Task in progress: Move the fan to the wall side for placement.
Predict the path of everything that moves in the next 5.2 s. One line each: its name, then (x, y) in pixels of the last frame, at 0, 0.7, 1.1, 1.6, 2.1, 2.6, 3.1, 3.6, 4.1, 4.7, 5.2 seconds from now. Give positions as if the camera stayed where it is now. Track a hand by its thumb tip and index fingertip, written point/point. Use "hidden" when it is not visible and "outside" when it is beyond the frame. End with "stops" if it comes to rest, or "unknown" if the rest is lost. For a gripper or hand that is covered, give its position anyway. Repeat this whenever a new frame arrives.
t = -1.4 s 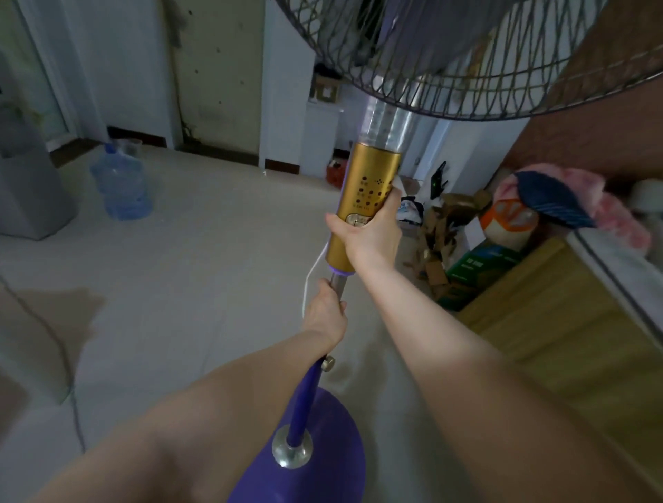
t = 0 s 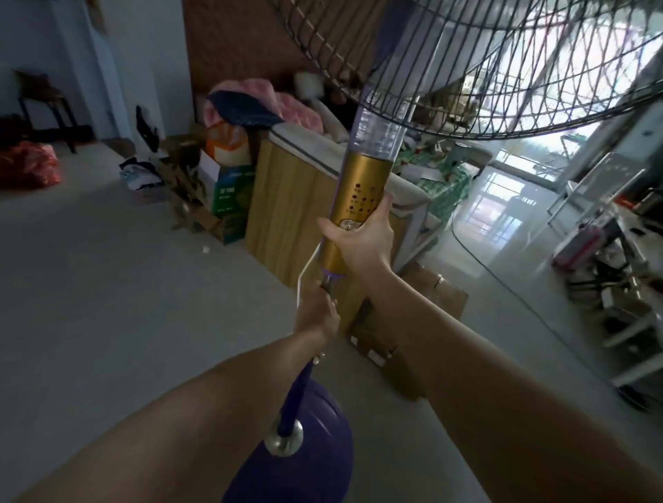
purple and gold pedestal fan: (358, 199) (618, 273) outside outside outside outside outside outside outside outside outside
left hand: (330, 299)/(324, 290) (555, 363)/(538, 339) outside/(661, 374) outside outside outside outside outside outside outside outside
right hand: (321, 217)/(369, 192) (597, 285)/(645, 276) outside outside outside outside outside outside outside outside outside

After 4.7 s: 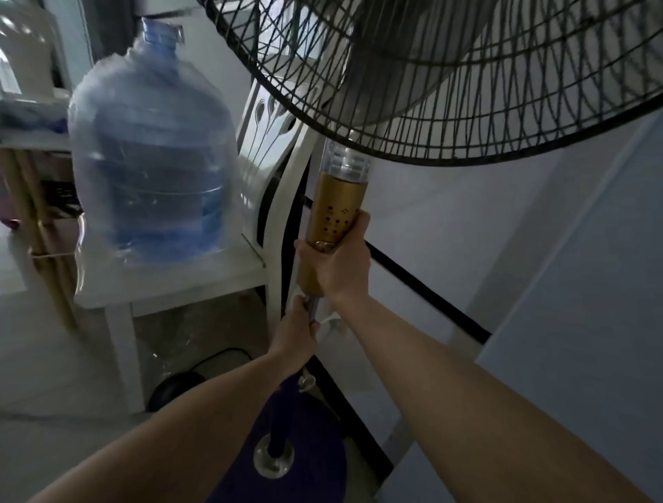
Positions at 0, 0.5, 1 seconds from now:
left hand: (315, 321)/(312, 299) (302, 317)/(305, 292) (296, 299)/(299, 288)
right hand: (295, 241)/(341, 216) (279, 237)/(327, 212) (275, 239)/(323, 214)

